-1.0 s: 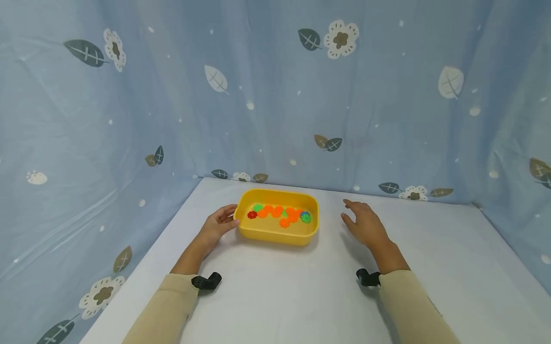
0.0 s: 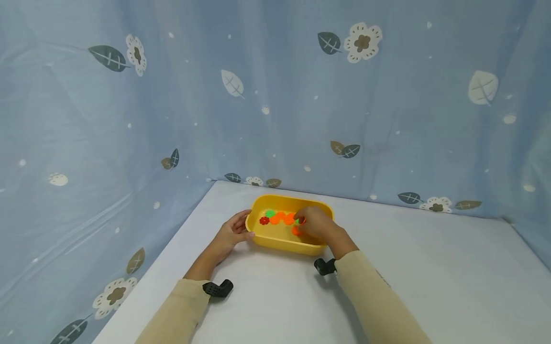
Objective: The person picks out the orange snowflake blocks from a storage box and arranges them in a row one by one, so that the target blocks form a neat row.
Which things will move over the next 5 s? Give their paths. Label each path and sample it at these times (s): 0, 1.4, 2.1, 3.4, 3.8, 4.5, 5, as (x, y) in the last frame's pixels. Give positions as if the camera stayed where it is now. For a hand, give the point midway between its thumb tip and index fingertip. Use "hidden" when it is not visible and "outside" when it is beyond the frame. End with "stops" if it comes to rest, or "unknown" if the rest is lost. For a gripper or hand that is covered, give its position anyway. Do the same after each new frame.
orange snowflake block: (296, 230) (300, 218) (317, 211) (349, 225) (350, 232) stops
right hand: (294, 227) (295, 224) (317, 213) (350, 226) (352, 233) (354, 236) (355, 237)

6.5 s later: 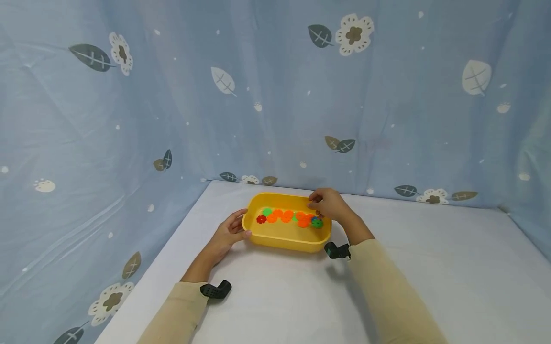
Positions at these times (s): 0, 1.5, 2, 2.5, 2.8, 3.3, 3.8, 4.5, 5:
orange snowflake block: (300, 216) hidden (290, 221) (290, 216) (296, 210) (308, 206) (329, 204) (355, 212) (364, 224)
right hand: (307, 205) (290, 229) (288, 226) (289, 216) (296, 212) (308, 207) (330, 204) (357, 212) (365, 225)

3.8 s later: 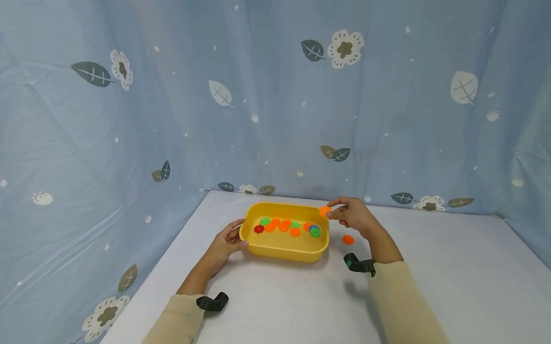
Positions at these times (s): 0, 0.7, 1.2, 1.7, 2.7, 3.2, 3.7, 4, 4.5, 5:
orange snowflake block: (325, 211) (351, 219) (360, 231) (362, 238) stops
right hand: (326, 212) (353, 219) (361, 232) (364, 240) (364, 241) (342, 217) (303, 209) (292, 215) (292, 221) (299, 226)

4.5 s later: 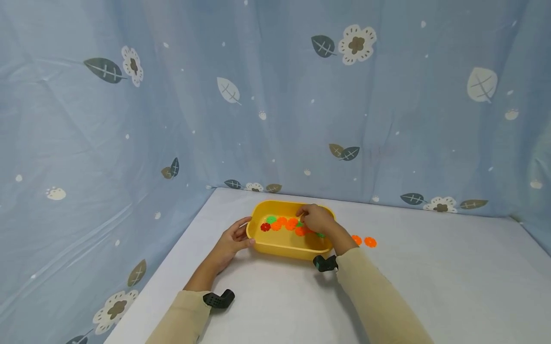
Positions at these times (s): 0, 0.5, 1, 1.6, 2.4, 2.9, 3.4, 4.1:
orange snowflake block: hidden hidden hidden (302, 232) (302, 221) (311, 216) (321, 207) (344, 207)
right hand: (300, 220) (306, 225) (302, 233) (299, 229) (302, 219) (312, 214) (323, 205) (348, 205)

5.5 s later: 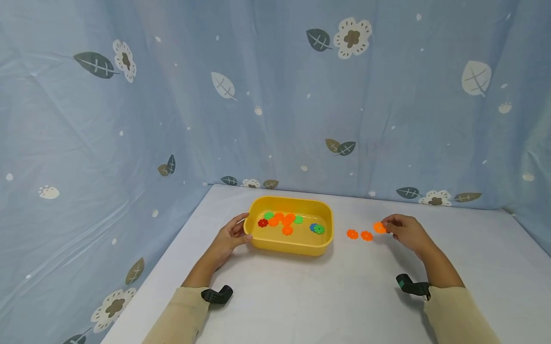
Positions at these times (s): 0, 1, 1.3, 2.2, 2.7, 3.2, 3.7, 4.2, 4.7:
orange snowflake block: (380, 227) (381, 238) stops
right hand: (383, 225) (385, 238) (385, 238) (380, 229) (363, 217) (343, 210) (329, 209) (314, 212) (299, 217)

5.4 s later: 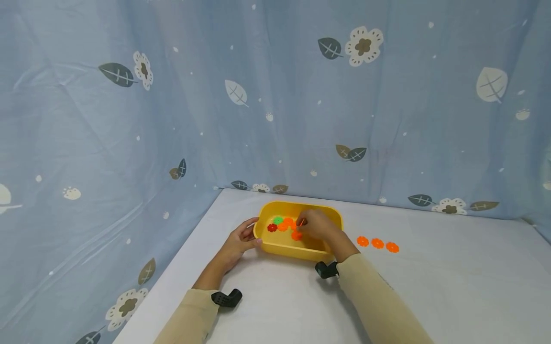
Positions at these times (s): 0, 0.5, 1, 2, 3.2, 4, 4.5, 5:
orange snowflake block: (297, 235) (297, 235) (297, 235) (301, 222) (327, 213) (357, 216) (370, 222) (390, 231)
right hand: (296, 231) (295, 238) (296, 238) (299, 226) (328, 213) (359, 215) (373, 221) (393, 233)

